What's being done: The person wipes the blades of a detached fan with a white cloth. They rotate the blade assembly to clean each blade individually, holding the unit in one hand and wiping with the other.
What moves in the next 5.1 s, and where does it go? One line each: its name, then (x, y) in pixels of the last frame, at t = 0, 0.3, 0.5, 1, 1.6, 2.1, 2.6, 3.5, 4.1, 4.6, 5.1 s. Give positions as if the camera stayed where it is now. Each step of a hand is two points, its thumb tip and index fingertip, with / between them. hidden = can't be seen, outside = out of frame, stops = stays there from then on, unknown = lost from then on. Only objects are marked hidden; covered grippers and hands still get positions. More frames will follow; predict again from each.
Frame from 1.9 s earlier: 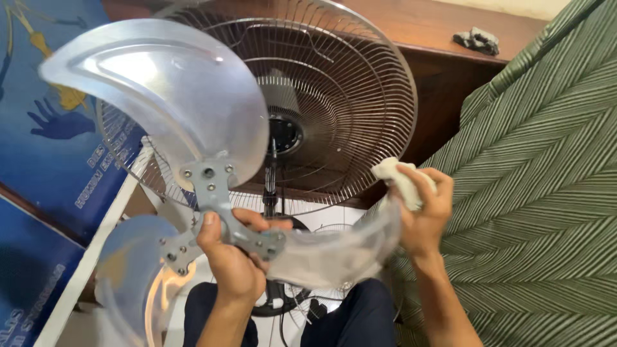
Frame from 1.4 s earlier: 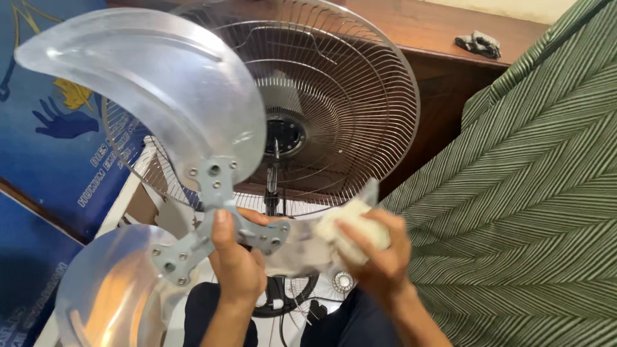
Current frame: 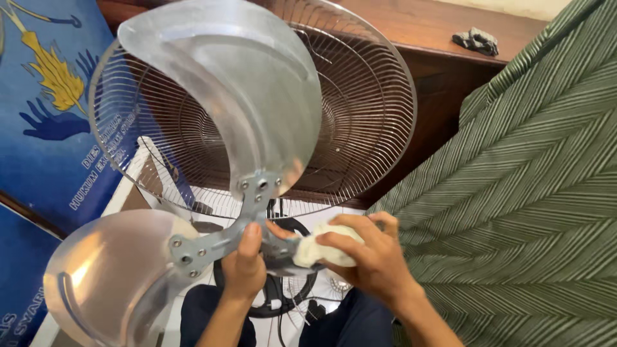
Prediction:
three-blade metal fan propeller: (247, 231) (254, 234) (242, 229) (274, 235) (258, 226) (254, 231) (255, 231) (191, 219) (198, 238) (203, 240) (208, 243)
white cloth: (326, 246) (367, 247) (403, 226) (319, 265) (371, 230) (317, 275) (338, 244) (387, 203) (275, 250) (280, 263) (319, 198)
left hand: (251, 226)/(272, 228) (259, 230)/(276, 237) (251, 222)/(270, 233) (282, 232)/(281, 237) (267, 220)/(265, 236) (259, 225)/(257, 243) (264, 229)/(257, 245) (190, 211)/(200, 228) (184, 225)/(220, 221) (186, 222)/(247, 212) (181, 234)/(247, 214)
right hand: (317, 260)/(320, 235) (366, 255)/(367, 227) (391, 223)/(397, 195) (306, 280)/(309, 255) (353, 256)/(358, 202) (326, 288)/(326, 266) (338, 251)/(356, 194) (379, 223)/(387, 194) (268, 260)/(289, 217) (259, 295)/(266, 252) (308, 216)/(342, 178)

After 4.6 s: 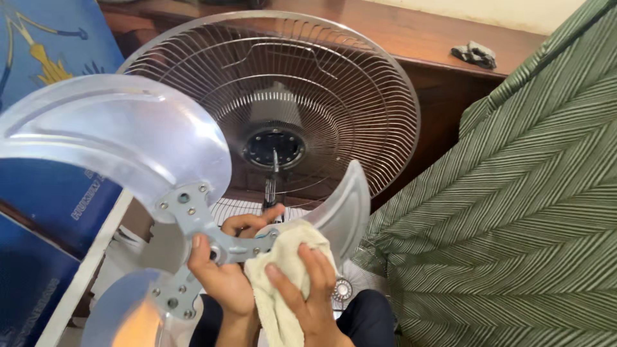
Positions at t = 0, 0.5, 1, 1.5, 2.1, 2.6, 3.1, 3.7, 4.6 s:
three-blade metal fan propeller: (212, 253) (217, 255) (212, 266) (210, 278) (203, 279) (197, 278) (205, 280) (213, 290) (207, 293)
white cloth: (287, 275) (328, 211) (337, 207) (328, 209) (322, 231) (295, 283) (297, 290) (312, 223) (314, 285)
left hand: (196, 235)/(255, 224) (190, 246)/(255, 226) (210, 248)/(253, 245) (231, 243)/(254, 243) (229, 246)/(247, 246) (224, 246)/(241, 246) (235, 247)/(252, 245) (242, 258)/(260, 240) (242, 265)/(263, 250)
right hand: (266, 308)/(274, 264) (316, 229)/(350, 191) (334, 216)/(366, 182) (320, 224)/(339, 187) (315, 254)/(334, 209) (294, 308)/(295, 260) (314, 293)/(289, 249) (310, 252)/(321, 201) (329, 302)/(294, 290)

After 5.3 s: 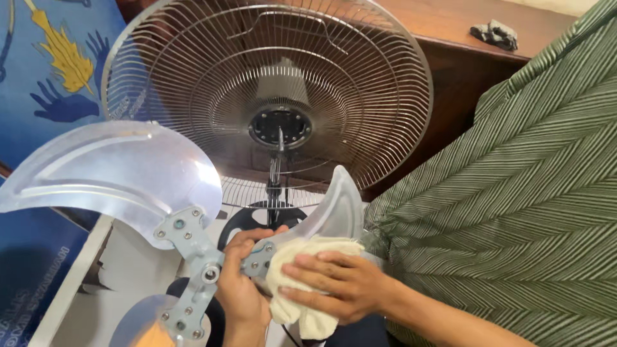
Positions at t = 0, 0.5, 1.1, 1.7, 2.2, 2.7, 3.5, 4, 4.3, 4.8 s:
three-blade metal fan propeller: (210, 273) (213, 271) (208, 272) (203, 275) (192, 263) (212, 251) (215, 193) (251, 207) (236, 213) (228, 220)
white cloth: (308, 280) (304, 249) (322, 221) (312, 288) (357, 221) (337, 244) (399, 222) (328, 233) (363, 192) (342, 178)
left hand: (247, 244)/(269, 233) (242, 244)/(262, 232) (241, 245)/(257, 226) (236, 245)/(251, 230) (210, 237)/(233, 225) (234, 243)/(229, 229) (263, 209)/(246, 181) (238, 216)/(284, 190) (229, 216)/(263, 191) (233, 204)/(277, 183)
right hand: (326, 273)/(304, 243) (300, 272)/(301, 219) (316, 238)/(326, 188) (320, 304)/(293, 291) (358, 228)/(383, 194) (340, 269)/(328, 245) (438, 239)/(411, 210) (276, 276)/(304, 210) (308, 228)/(322, 194) (300, 231)/(303, 194)

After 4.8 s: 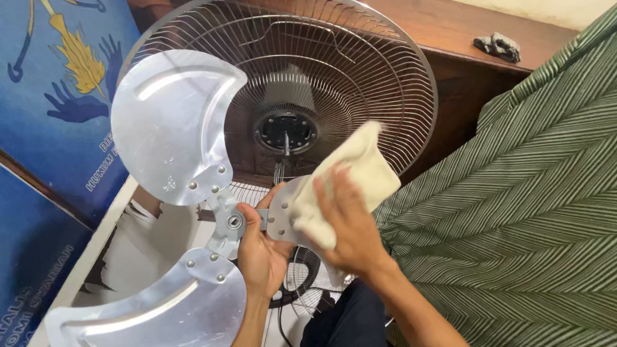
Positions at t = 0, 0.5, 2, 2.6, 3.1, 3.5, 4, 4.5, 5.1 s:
three-blade metal fan propeller: (234, 222) (234, 237) (219, 246) (205, 245) (206, 232) (213, 236) (216, 241) (221, 235) (202, 225)
white cloth: (347, 183) (320, 217) (302, 235) (324, 235) (316, 271) (318, 245) (316, 243) (320, 249) (330, 239)
left hand: (239, 206)/(282, 186) (241, 222)/(284, 208) (225, 228)/(278, 211) (229, 216)/(267, 202) (241, 208)/(271, 202) (251, 216)/(278, 211) (252, 219)/(280, 214) (260, 216)/(286, 213) (237, 204)/(267, 198)
right hand: (305, 234)/(309, 197) (305, 265)/(293, 227) (281, 290)/(270, 244) (319, 272)/(305, 250) (330, 304)/(309, 277) (322, 291)/(313, 254) (317, 274)/(322, 246) (329, 267)/(306, 254) (328, 266)/(326, 237)

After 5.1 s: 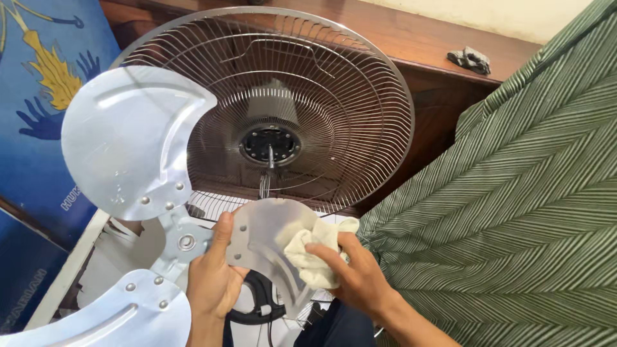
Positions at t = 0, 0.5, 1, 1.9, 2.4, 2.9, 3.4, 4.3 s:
three-blade metal fan propeller: (187, 242) (217, 244) (239, 233) (288, 228) (309, 215) (297, 223) (297, 226) (288, 218)
white cloth: (318, 251) (312, 252) (306, 261) (338, 263) (333, 267) (321, 225) (289, 257) (306, 224)
left hand: (223, 219)/(254, 212) (247, 230)/(277, 228) (261, 237)/(277, 244) (286, 309)/(291, 256) (277, 301)/(272, 282) (249, 304)/(243, 287) (236, 303)/(231, 288) (230, 301)/(224, 285)
right hand: (317, 278)/(313, 249) (304, 279)/(303, 248) (290, 282)/(296, 252) (321, 268)/(343, 252) (321, 265)/(346, 256) (305, 239)/(319, 216) (278, 278)/(280, 249) (299, 251)/(300, 213)

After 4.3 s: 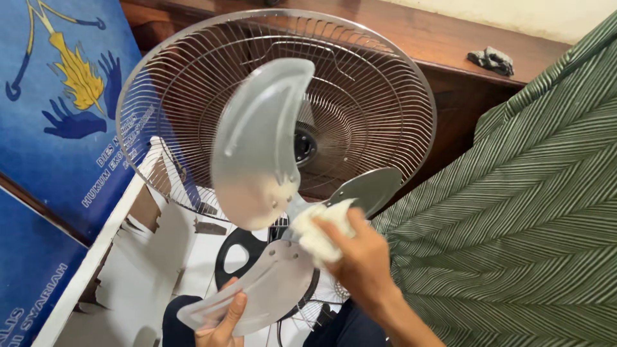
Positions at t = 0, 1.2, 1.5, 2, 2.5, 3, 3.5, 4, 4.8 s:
three-blade metal fan propeller: (301, 220) (324, 232) (313, 237) (309, 214) (299, 212) (278, 207) (248, 219) (260, 228) (270, 264)
white cloth: (323, 229) (337, 256) (342, 235) (340, 220) (321, 228) (340, 228) (407, 188) (403, 205) (410, 212)
left hand: (243, 302)/(236, 285) (256, 304)/(252, 290) (253, 305)/(249, 290) (243, 300)/(237, 282) (237, 304)/(231, 287) (224, 300)/(215, 284) (195, 298)/(185, 288) (251, 303)/(261, 282) (262, 269)/(281, 257)
right hand: (315, 256)/(317, 218) (317, 260)/(330, 243) (323, 237)/(340, 223) (326, 235)/(332, 211) (307, 240)/(311, 217) (319, 234)/(327, 215) (388, 187)/(402, 175) (391, 196)/(413, 192) (396, 203)/(418, 200)

